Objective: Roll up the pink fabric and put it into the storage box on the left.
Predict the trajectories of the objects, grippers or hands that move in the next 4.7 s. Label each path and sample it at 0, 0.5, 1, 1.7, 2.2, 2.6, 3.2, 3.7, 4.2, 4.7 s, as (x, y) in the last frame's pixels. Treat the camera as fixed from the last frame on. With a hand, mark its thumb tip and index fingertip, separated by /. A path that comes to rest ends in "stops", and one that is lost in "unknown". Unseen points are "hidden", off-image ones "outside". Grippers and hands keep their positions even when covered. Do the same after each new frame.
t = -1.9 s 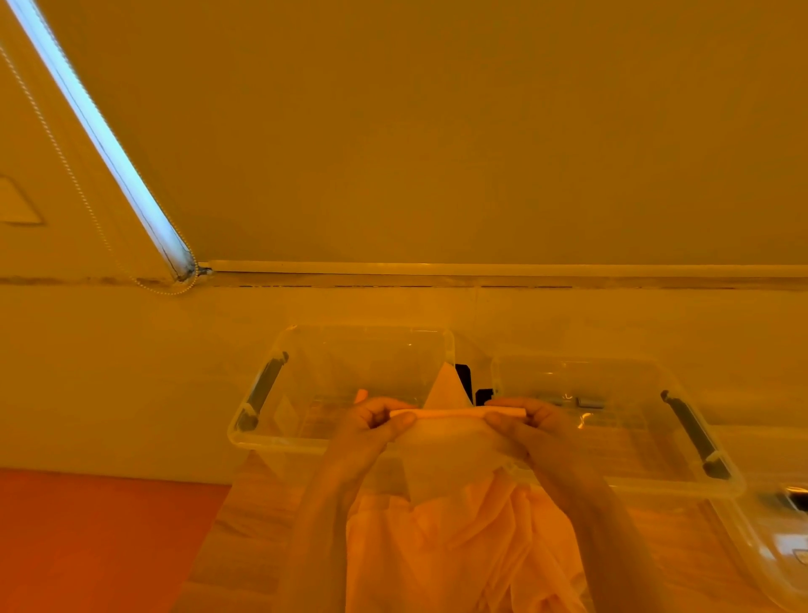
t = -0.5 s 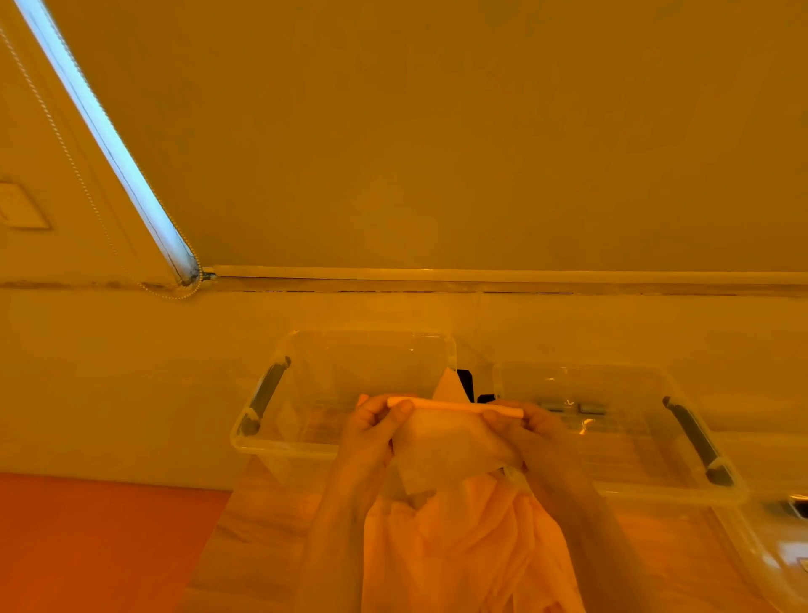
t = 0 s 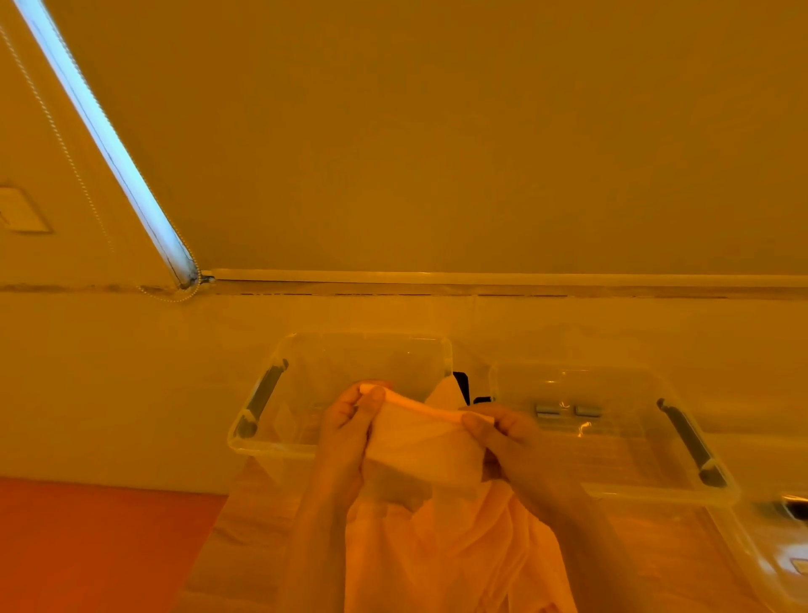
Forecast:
pink fabric: (439, 480) (447, 482) (448, 478) (443, 474) (444, 477) (446, 477) (443, 479) (452, 489) (468, 505) (466, 500)
left hand: (380, 390)/(392, 391) (393, 399)/(405, 402) (393, 395)/(405, 397) (388, 394)/(401, 391) (397, 401)/(399, 382) (391, 402)/(397, 401) (392, 398)/(393, 385) (397, 399)/(401, 390) (417, 403)/(421, 389) (418, 396)/(426, 388)
right hand: (466, 415)/(448, 416) (489, 404)/(477, 401) (491, 401)/(476, 408) (486, 395)/(474, 407) (479, 401)/(474, 393) (484, 406)/(475, 401) (482, 403)/(473, 397) (492, 408)/(480, 401) (505, 411)/(499, 393) (507, 407)/(502, 397)

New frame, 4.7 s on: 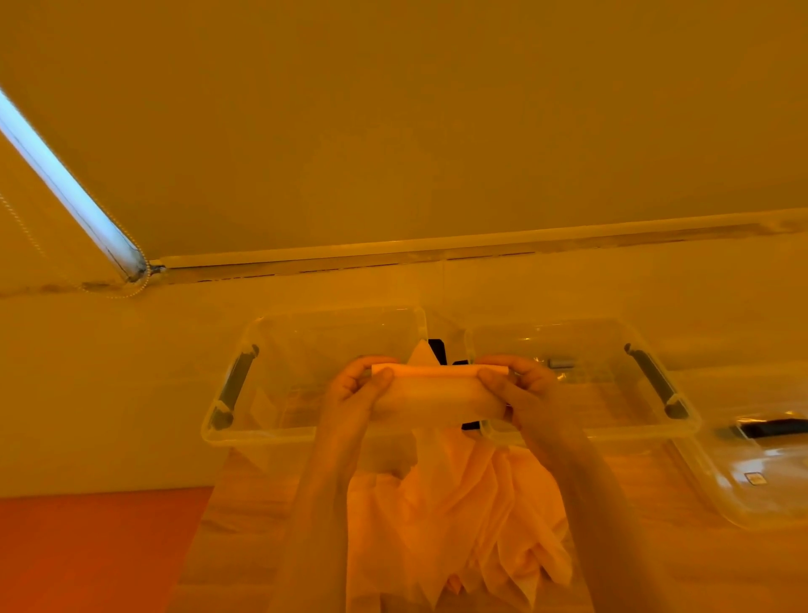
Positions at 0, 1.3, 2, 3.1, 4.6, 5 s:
left hand: (391, 367)/(399, 358) (383, 365)/(388, 365) (384, 369)/(394, 383) (387, 369)/(393, 363) stops
right hand: (482, 368)/(476, 358) (467, 367)/(460, 362) (474, 374)/(463, 368) (473, 377)/(464, 361) stops

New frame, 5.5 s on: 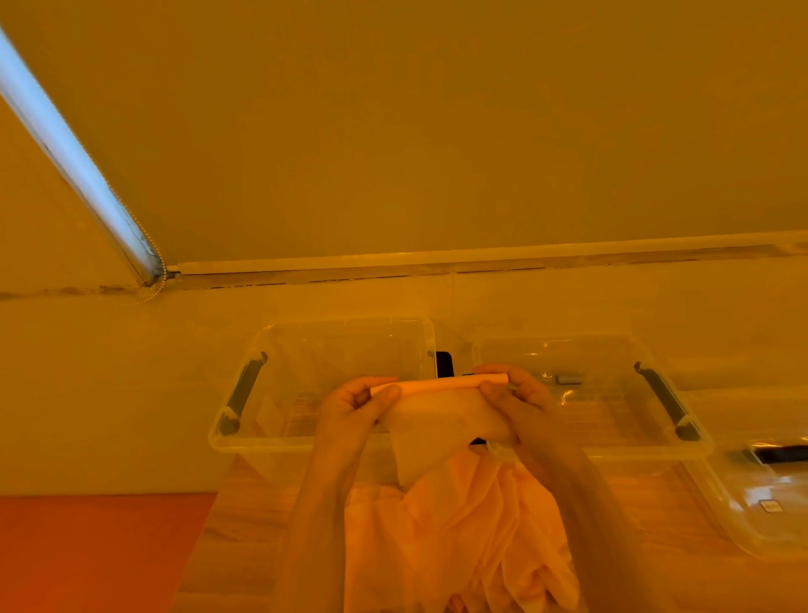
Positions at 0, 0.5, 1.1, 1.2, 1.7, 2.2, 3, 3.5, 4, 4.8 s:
pink fabric: (447, 474) (450, 477) (458, 479) (460, 480) (466, 476) (466, 471) (464, 476) (459, 471) stops
left hand: (394, 386)/(396, 376) (391, 376)/(398, 376) (404, 385)/(410, 373) (399, 379)/(411, 375) (412, 375)/(420, 376) (402, 360)/(414, 373) (417, 364)/(425, 361) (405, 361)/(418, 373) (407, 363)/(420, 361) (404, 366)/(412, 375)
right hand: (486, 381)/(472, 370) (479, 383)/(471, 375) (493, 380)/(482, 374) (496, 381)/(483, 374) (508, 378)/(499, 370) (516, 369)/(507, 365) (519, 362)/(504, 367) (513, 372)/(494, 370) (504, 381)/(497, 364) (506, 374)/(495, 365)

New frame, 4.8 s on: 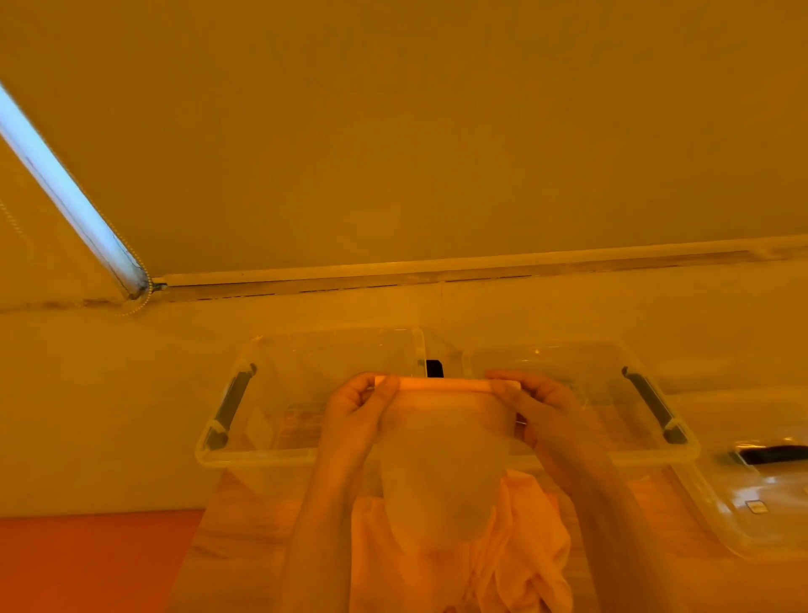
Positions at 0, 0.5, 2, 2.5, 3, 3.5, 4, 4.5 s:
left hand: (393, 376)/(401, 384) (395, 381)/(402, 386) (408, 393)/(403, 377) (407, 390)/(411, 393) (401, 394)/(405, 395) (411, 398)/(417, 393) (406, 392)/(411, 387) (404, 389)/(408, 376)
right hand: (494, 382)/(483, 373) (487, 388)/(477, 373) (487, 397)/(473, 393) (482, 400)/(478, 397) (480, 402)/(466, 399) (486, 409)/(477, 388) (486, 399)/(477, 388) (497, 393)/(477, 381)

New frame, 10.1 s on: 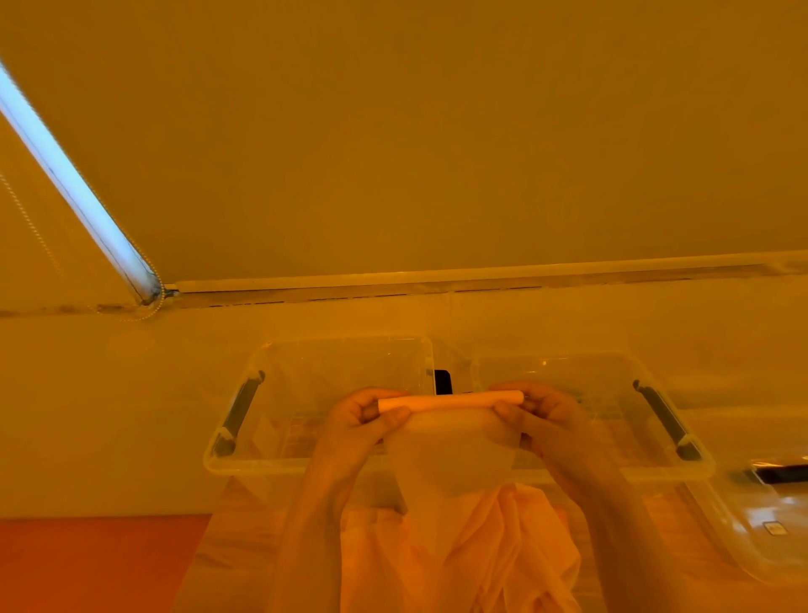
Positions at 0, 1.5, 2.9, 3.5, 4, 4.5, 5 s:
pink fabric: (453, 484) (456, 487) (460, 501) stops
left hand: (407, 407)/(408, 392) (405, 400)/(406, 377) (411, 396)/(415, 391) (414, 405)/(416, 387) (407, 400)/(411, 375) (409, 405)/(413, 385) (409, 402)/(414, 390)
right hand: (499, 404)/(490, 390) (500, 397)/(493, 382) (514, 396)/(500, 389) (510, 404)/(499, 388) (500, 402)/(495, 380) (507, 400)/(494, 386) (498, 406)/(492, 396)

